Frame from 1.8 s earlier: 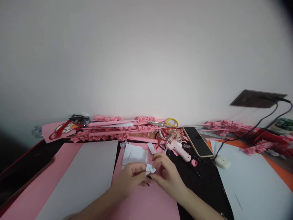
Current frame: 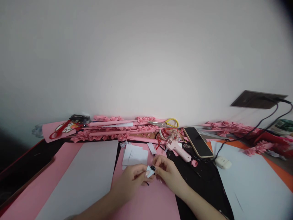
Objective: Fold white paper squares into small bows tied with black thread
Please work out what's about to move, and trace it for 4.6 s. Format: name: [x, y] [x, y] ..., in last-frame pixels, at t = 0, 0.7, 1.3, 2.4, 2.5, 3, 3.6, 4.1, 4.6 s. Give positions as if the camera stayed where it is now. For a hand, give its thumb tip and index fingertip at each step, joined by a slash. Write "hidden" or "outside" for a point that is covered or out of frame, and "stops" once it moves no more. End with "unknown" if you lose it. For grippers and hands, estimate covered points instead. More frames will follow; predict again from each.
small folded white paper piece: [150, 172] [150, 172] [150, 174] [150, 174] [150, 175] [153, 177] [150, 170] stops
left hand: [151, 171]/[156, 173] [151, 173]/[155, 175] [152, 173]/[153, 177] [152, 172]/[153, 178] [152, 173]/[152, 179] [153, 177]/[154, 185] [150, 170]/[152, 175] [151, 168]/[151, 178] [151, 170]/[151, 178]
right hand: [152, 166]/[158, 171] [151, 167]/[156, 171] [153, 166]/[157, 176] [153, 169]/[156, 179] [153, 169]/[156, 180] [155, 166]/[157, 175] [153, 169]/[159, 174] [153, 174]/[159, 181] [152, 175]/[156, 179]

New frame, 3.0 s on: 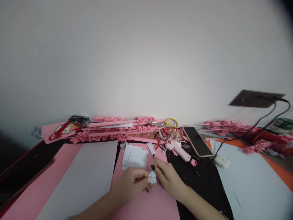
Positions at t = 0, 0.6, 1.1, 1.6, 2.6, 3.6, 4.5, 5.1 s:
small folded white paper piece: [152, 177] [149, 170] stops
left hand: [153, 177]/[154, 185] [150, 170]/[152, 175] [150, 168]/[150, 178] [151, 170]/[150, 178] [152, 172]/[151, 176] [150, 171]/[150, 176] [149, 167]/[149, 167] [152, 171]/[151, 168]
right hand: [154, 166]/[157, 175] [152, 169]/[158, 173] [153, 174]/[159, 180] [152, 175]/[156, 179] [152, 171]/[157, 180] [155, 169]/[155, 177] [151, 176]/[150, 171] [152, 172]/[153, 174]

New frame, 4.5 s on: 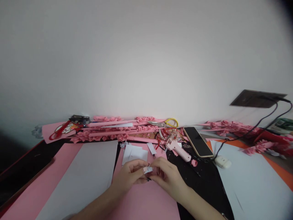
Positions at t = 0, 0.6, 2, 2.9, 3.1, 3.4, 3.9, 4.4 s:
small folded white paper piece: [148, 170] [148, 171] [148, 174] [148, 176] [148, 176] [149, 175] [150, 177] [148, 169]
left hand: [149, 167]/[149, 167] [152, 171]/[151, 168] [151, 172]/[149, 172] [151, 175]/[150, 173] [150, 176]/[149, 171] [150, 174]/[149, 169] [151, 175]/[150, 179] [147, 167]/[147, 173]
right hand: [151, 176]/[150, 171] [152, 171]/[153, 174] [153, 168]/[155, 171] [150, 173]/[157, 180] [151, 171]/[157, 180] [154, 169]/[155, 178] [154, 170]/[155, 178] [154, 167]/[154, 170]

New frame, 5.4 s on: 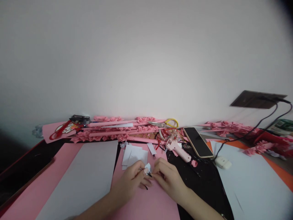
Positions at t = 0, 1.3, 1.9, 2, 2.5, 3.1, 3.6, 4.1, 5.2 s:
left hand: [148, 167]/[146, 174] [150, 169]/[146, 175] [149, 168]/[147, 175] [149, 169]/[147, 176] [151, 172]/[147, 176] [151, 172]/[148, 178] [151, 178]/[150, 175] [149, 170]/[147, 175] [151, 174]/[147, 179]
right hand: [154, 172]/[156, 178] [154, 170]/[157, 178] [153, 170]/[157, 179] [154, 171]/[157, 179] [155, 170]/[155, 177] [155, 170]/[155, 178] [154, 171]/[154, 177] [156, 170]/[149, 169] [152, 175]/[147, 180]

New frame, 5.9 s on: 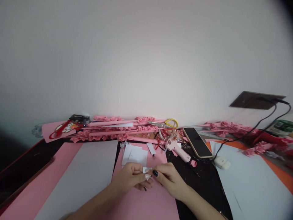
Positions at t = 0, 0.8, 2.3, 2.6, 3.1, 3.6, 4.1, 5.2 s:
small folded white paper piece: [147, 172] [150, 183] [146, 168] [147, 168] [148, 168] [150, 171] [150, 175] [144, 168]
left hand: [152, 174]/[150, 178] [151, 183]/[151, 187] [147, 166]/[147, 160] [147, 165]/[149, 160] [148, 168]/[150, 161] [151, 172]/[154, 170] [151, 176]/[150, 177] [149, 168]/[142, 171]
right hand: [154, 172]/[157, 185] [151, 176]/[156, 185] [156, 168]/[152, 165] [156, 170]/[155, 172] [155, 166]/[156, 171] [155, 166]/[155, 172] [153, 168]/[154, 176] [155, 167]/[149, 169]

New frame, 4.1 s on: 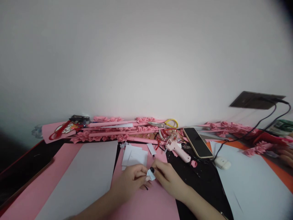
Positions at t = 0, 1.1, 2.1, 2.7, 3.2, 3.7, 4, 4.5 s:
small folded white paper piece: [150, 175] [145, 169] [145, 171] [146, 174] [147, 172] [150, 182] [150, 179] [147, 167]
left hand: [152, 176]/[150, 178] [149, 169]/[143, 172] [149, 170]/[144, 174] [151, 172]/[146, 177] [151, 173]/[149, 177] [155, 185]/[152, 188] [154, 180]/[151, 186] [147, 168]/[149, 173]
right hand: [154, 169]/[155, 177] [155, 168]/[150, 169] [154, 173]/[148, 176] [155, 173]/[147, 175] [157, 168]/[152, 179] [151, 176]/[156, 186] [151, 173]/[155, 182] [158, 162]/[155, 164]

